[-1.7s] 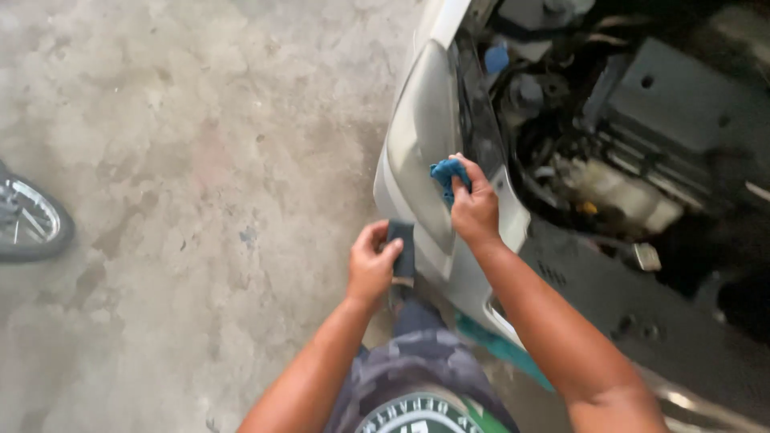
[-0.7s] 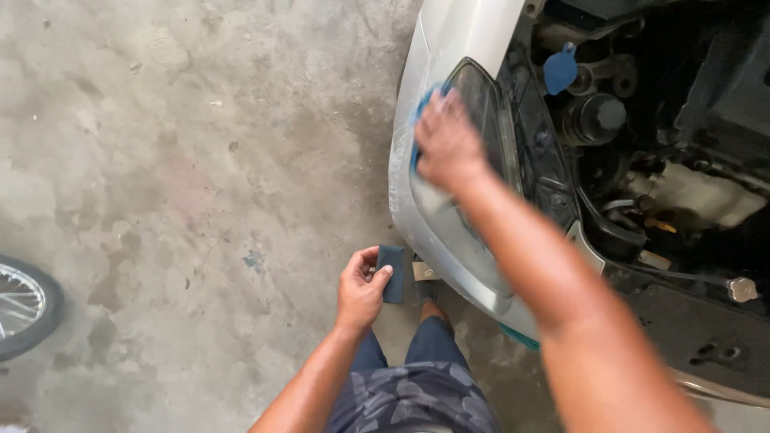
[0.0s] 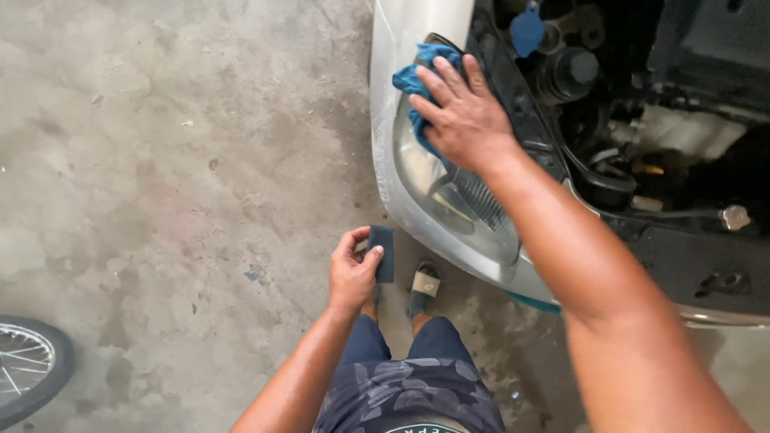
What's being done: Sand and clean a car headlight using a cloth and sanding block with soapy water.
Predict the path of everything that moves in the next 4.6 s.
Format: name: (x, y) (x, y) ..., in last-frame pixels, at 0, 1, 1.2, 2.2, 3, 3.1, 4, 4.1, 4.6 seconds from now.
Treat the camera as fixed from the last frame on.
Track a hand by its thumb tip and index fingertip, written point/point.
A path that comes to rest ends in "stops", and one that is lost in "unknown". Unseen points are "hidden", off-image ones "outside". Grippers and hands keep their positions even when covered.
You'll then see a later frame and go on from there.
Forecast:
blue cloth: (422, 79) (434, 201) (450, 232) (463, 101) (523, 308) (534, 324) (512, 285) (523, 258) (505, 135)
dark gray sanding block: (383, 253) (388, 269) (385, 273) (400, 273) (441, 324) (450, 336) (428, 294) (422, 273) (423, 209)
left hand: (380, 247)/(373, 230) (385, 265)/(379, 247) (381, 268)/(377, 251) (396, 269)/(391, 250) (440, 320)/(436, 296) (448, 329)/(446, 307) (429, 290)/(425, 272) (423, 264)/(420, 246) (421, 198)/(414, 180)
right hand: (427, 131)/(412, 101) (461, 235)/(438, 216) (465, 263)/(456, 243) (460, 144)/(455, 104) (537, 310)/(529, 292) (555, 327)/(544, 310) (514, 287)/(525, 283) (526, 265)/(544, 253) (482, 182)/(498, 142)

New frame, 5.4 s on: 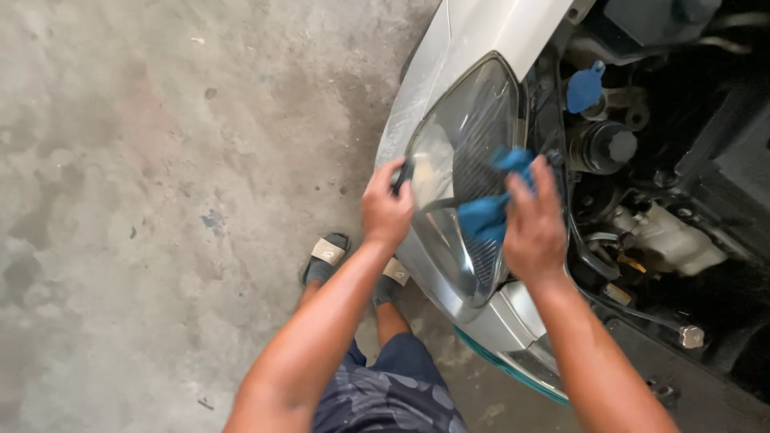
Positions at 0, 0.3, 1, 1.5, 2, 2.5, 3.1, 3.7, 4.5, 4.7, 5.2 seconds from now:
blue cloth: (496, 202) (501, 170) (511, 162) (511, 157) (508, 156) (508, 155) (508, 153) (504, 148) (510, 135) stops
dark gray sanding block: (402, 177) (432, 190) (430, 183) (447, 156) (420, 173) (411, 171) (440, 117) (423, 121) (480, 70) (465, 160) (471, 137)
left hand: (404, 181)/(400, 159) (438, 193)/(428, 170) (436, 203)/(434, 178) (451, 172)/(460, 144) (420, 187)/(421, 163) (413, 177)/(414, 154) (438, 129)/(440, 104) (420, 136)/(420, 111) (478, 109)/(489, 73) (460, 182)/(475, 156) (468, 164)/(480, 137)
right hand: (512, 205)/(511, 179) (483, 177)/(511, 149) (490, 178)/(515, 151) (490, 179)/(516, 150) (487, 175)/(511, 146) (489, 175)/(512, 145) (489, 174)/(511, 142) (484, 172)/(507, 141) (492, 165)/(512, 132) (498, 166)/(513, 133) (493, 160)/(510, 136)

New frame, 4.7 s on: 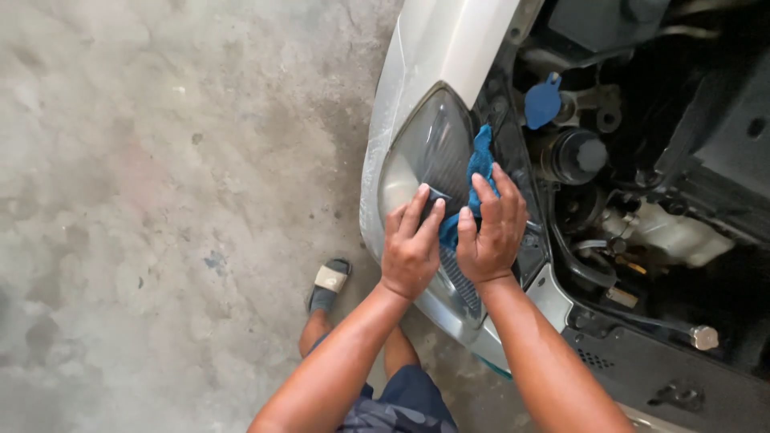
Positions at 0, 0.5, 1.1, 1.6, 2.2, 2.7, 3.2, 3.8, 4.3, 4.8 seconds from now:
blue cloth: (475, 180) (473, 179) (472, 186) (485, 184) (475, 194) (475, 193) (477, 193) (477, 192) (476, 200) (452, 137)
dark gray sanding block: (433, 204) (437, 182) (438, 114) (456, 198) (424, 111) hidden hidden hidden (440, 128) (385, 234)
left hand: (431, 226)/(441, 201) (437, 208)/(445, 182) (441, 150)/(446, 114) (455, 210)/(461, 183) (432, 144)/(438, 112) (429, 163)/(439, 134) (436, 194)/(445, 167) (442, 211)/(456, 190) (438, 170)/(452, 142) (385, 249)/(386, 227)
right hand: (466, 209)/(477, 177) (460, 205)/(476, 179) (461, 206)/(474, 184) (470, 208)/(481, 189) (460, 209)/(475, 190) (459, 209)/(474, 190) (460, 208)/(477, 188) (466, 208)/(478, 187) (457, 207)/(479, 192) (419, 140)/(428, 110)

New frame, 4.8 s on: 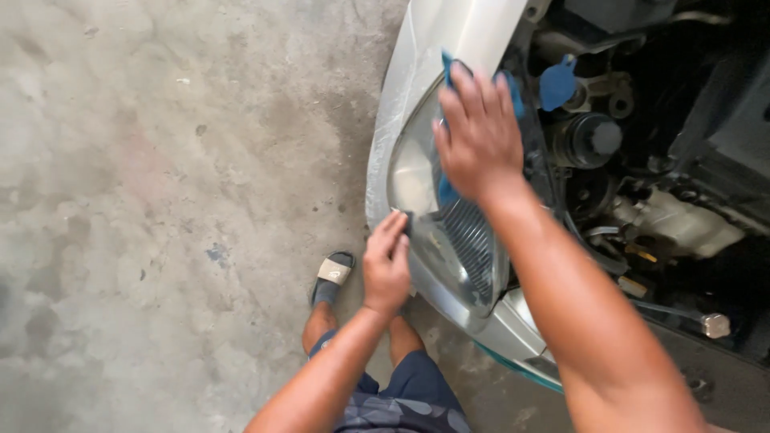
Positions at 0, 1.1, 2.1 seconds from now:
blue cloth: (469, 120) (493, 425) outside
dark gray sanding block: (404, 224) (447, 377) outside
left hand: (404, 239)/(405, 217) (440, 366)/(459, 329) outside
right hand: (435, 126)/(444, 94) (528, 385)/(515, 361) outside

